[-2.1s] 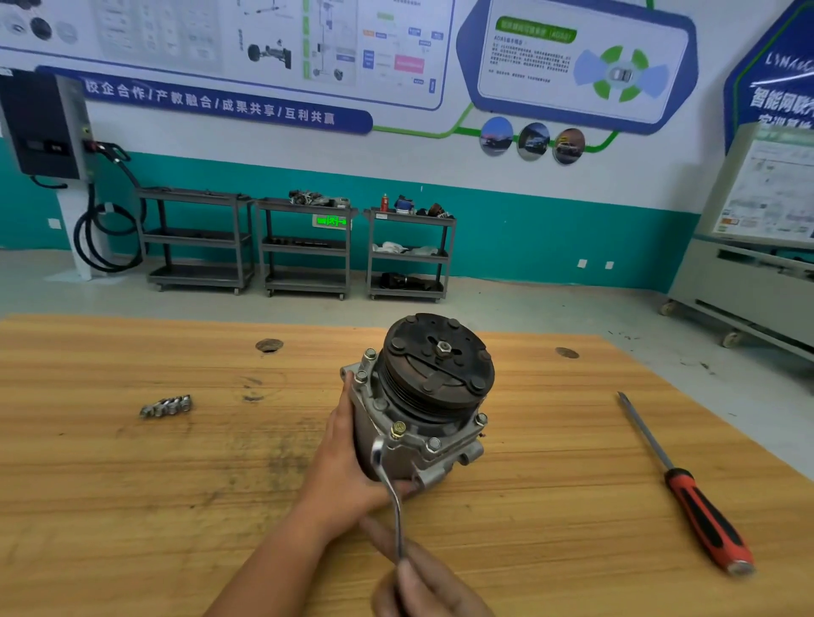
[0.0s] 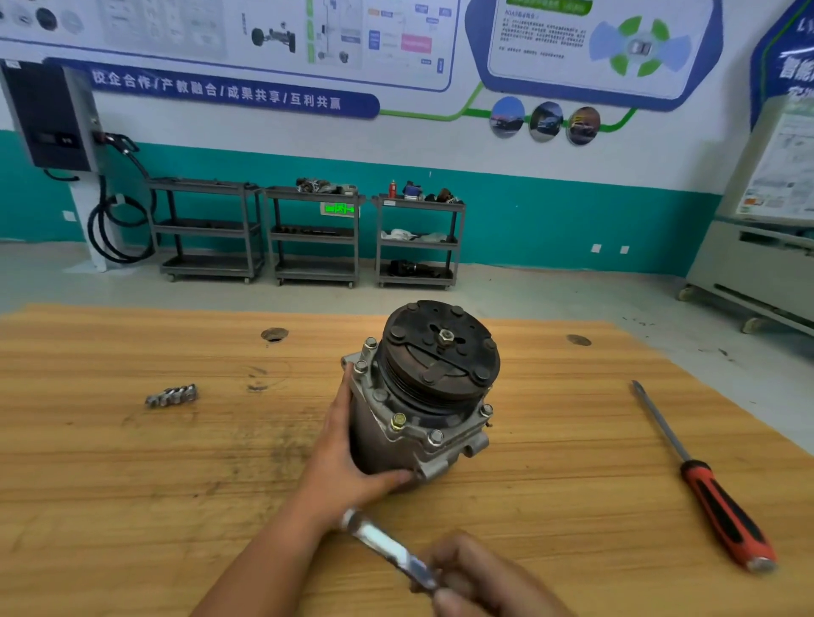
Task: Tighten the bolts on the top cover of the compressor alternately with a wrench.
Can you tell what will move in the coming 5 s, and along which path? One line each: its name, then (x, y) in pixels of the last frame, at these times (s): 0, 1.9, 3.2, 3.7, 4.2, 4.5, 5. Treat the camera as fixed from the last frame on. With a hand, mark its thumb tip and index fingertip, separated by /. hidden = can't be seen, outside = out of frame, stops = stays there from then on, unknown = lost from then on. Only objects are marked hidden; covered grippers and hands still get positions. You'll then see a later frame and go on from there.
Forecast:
silver offset ring wrench: (426, 579) (418, 579) (490, 530) (306, 425) (507, 582) (532, 443) (561, 467)
right hand: outside/(428, 608) (371, 598)/(359, 613) (461, 493)/(462, 530) (357, 421)/(330, 409) (491, 587)/(462, 599) (511, 447)/(479, 440) (492, 442)/(481, 472)

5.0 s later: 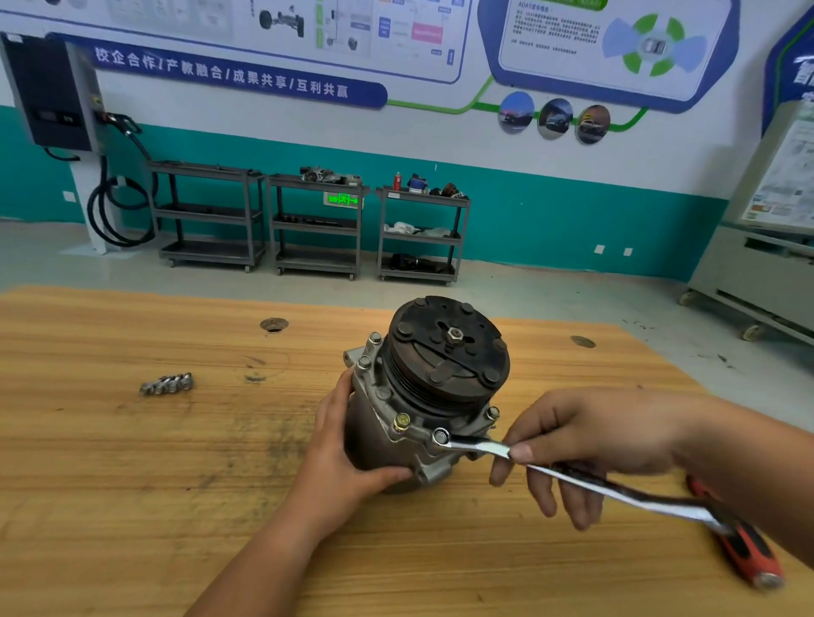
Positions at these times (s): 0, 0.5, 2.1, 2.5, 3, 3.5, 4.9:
silver offset ring wrench: (572, 477) (542, 505) (429, 576) (583, 440) (565, 397) (615, 476) (608, 414)
left hand: (426, 483)/(356, 366) (417, 498)/(361, 350) (469, 468)/(359, 323) (445, 464)/(361, 334) (440, 460)/(363, 333) (439, 464)/(369, 339) (438, 471)/(378, 337)
right hand: (500, 447)/(487, 478) (479, 476)/(469, 510) (412, 578)/outside (562, 436)/(541, 457) (529, 400)/(527, 424) (533, 433)/(551, 464) (533, 394)/(539, 429)

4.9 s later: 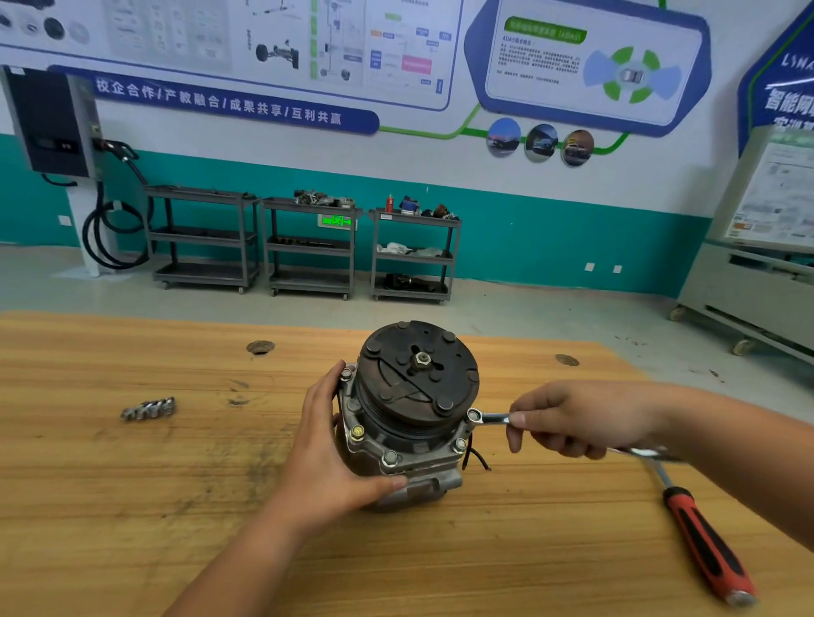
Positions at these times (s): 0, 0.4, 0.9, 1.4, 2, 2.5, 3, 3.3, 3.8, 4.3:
silver offset ring wrench: (572, 433) (560, 414) (573, 520) (542, 461) (465, 553) (342, 520) (621, 534) (577, 472) (515, 426) (451, 521)
gray compressor with black pulley: (407, 416) (406, 415) (405, 420) (401, 429) (399, 426) (403, 422) (404, 432) (404, 431) (402, 427) (399, 426)
left hand: (410, 493)/(351, 361) (420, 487)/(345, 368) (469, 459)/(349, 383) (380, 418)/(360, 398) (370, 423)/(366, 395) (382, 430)/(371, 357) (390, 477)/(326, 374) (399, 474)/(333, 376) (390, 463)/(344, 378) (393, 474)/(349, 394)
right hand: (502, 415)/(509, 448) (526, 420)/(515, 425) (536, 489)/(503, 484) (507, 457)/(509, 473) (435, 492)/(422, 513) (389, 460)/(357, 446) (593, 520)/(567, 542) (567, 473)/(528, 465) (499, 424)/(476, 430) (438, 453)/(426, 490)

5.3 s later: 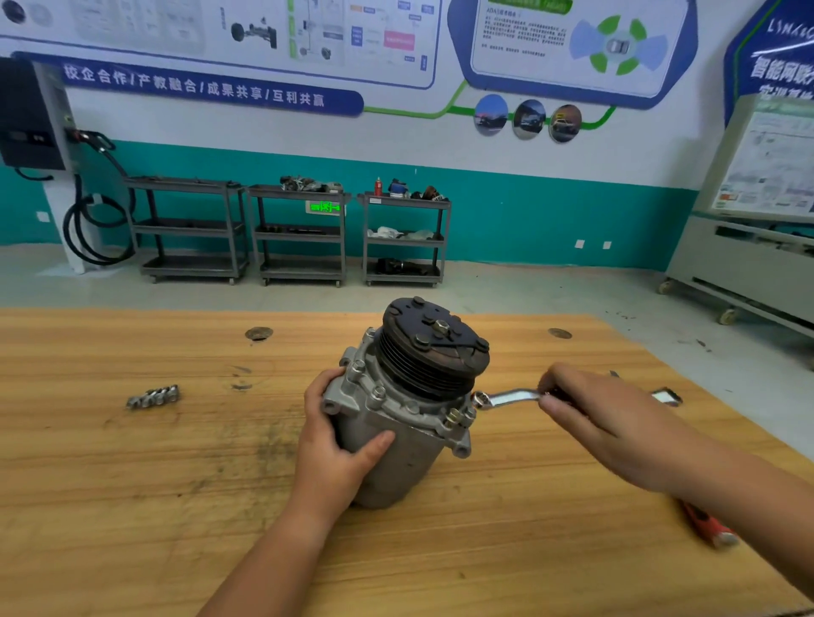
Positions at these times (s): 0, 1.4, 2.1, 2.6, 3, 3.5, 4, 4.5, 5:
silver offset ring wrench: (566, 397) (331, 467) (533, 388) (570, 485) (328, 411) (509, 570) (537, 388) (541, 398) (419, 501)
right hand: (548, 404)/(542, 409) (396, 451)/(356, 421) (506, 387)/(493, 397) (493, 435)/(507, 465) (408, 394)/(369, 385) (491, 559)/(481, 587) (516, 386)/(498, 406) (494, 392)/(491, 421) (446, 422)/(417, 435)

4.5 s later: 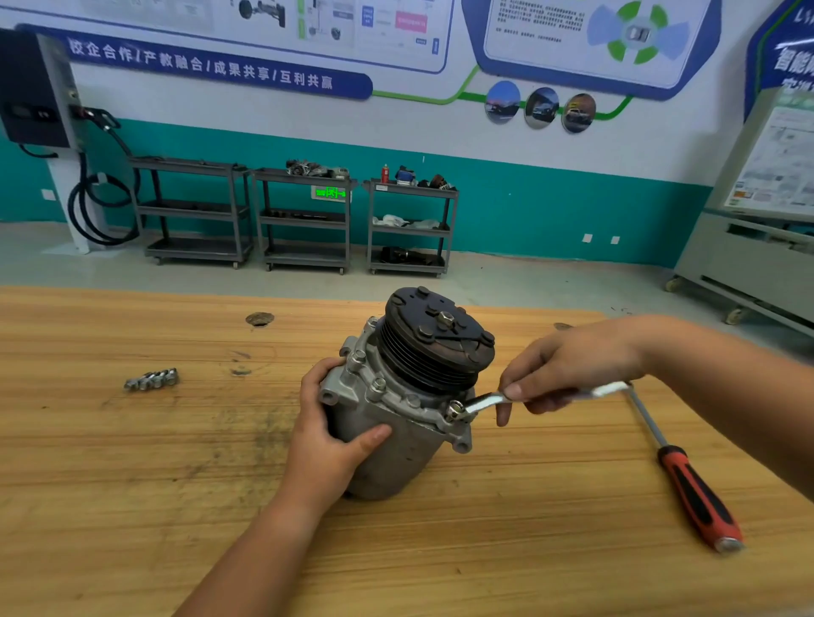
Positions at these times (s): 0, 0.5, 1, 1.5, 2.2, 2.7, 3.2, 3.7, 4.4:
silver offset ring wrench: (547, 396) (417, 501) (472, 522) (524, 391) (465, 513) (435, 514) (545, 402) (547, 493) (338, 429)
right hand: (498, 388)/(493, 418) (448, 419)/(417, 432) (446, 527)/(413, 509) (510, 389)/(482, 397) (449, 423)/(439, 454) (389, 499)/(373, 511) (516, 405)/(483, 398) (486, 435)/(503, 472) (392, 421)/(378, 398)

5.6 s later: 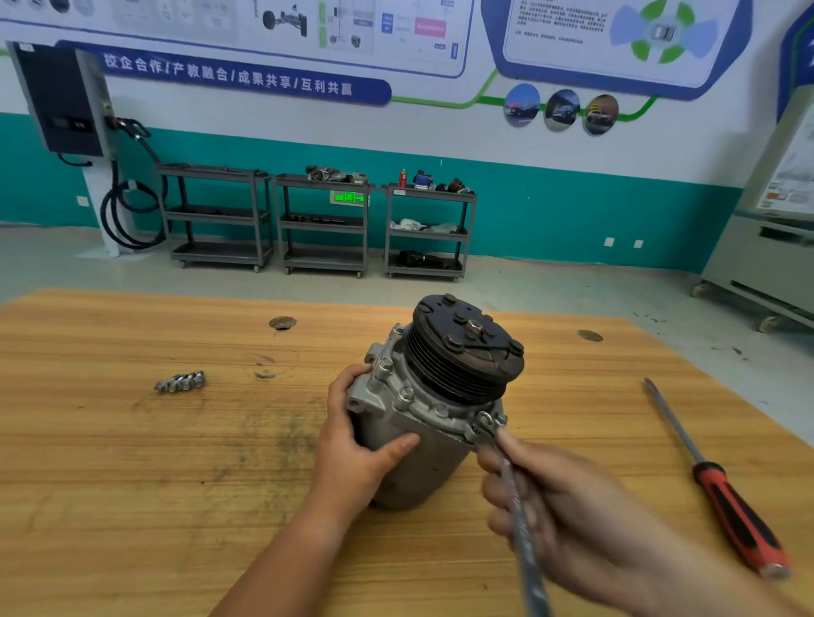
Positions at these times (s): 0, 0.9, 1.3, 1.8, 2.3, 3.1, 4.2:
silver offset ring wrench: (519, 522) (580, 448) (559, 399) (388, 454) (410, 567) (554, 395) (466, 533)
left hand: (420, 439)/(371, 363) (416, 440)/(371, 365) (417, 439)/(372, 366) (431, 434)/(383, 375) (418, 451)/(376, 376) (416, 441)/(376, 365) (419, 452)/(379, 372)
right hand: (490, 431)/(490, 466) (570, 442)/(539, 450) (526, 393)/(515, 419) (461, 404)/(415, 417) (438, 571)/(437, 597) (527, 398)/(508, 408) (406, 566)/(383, 542)

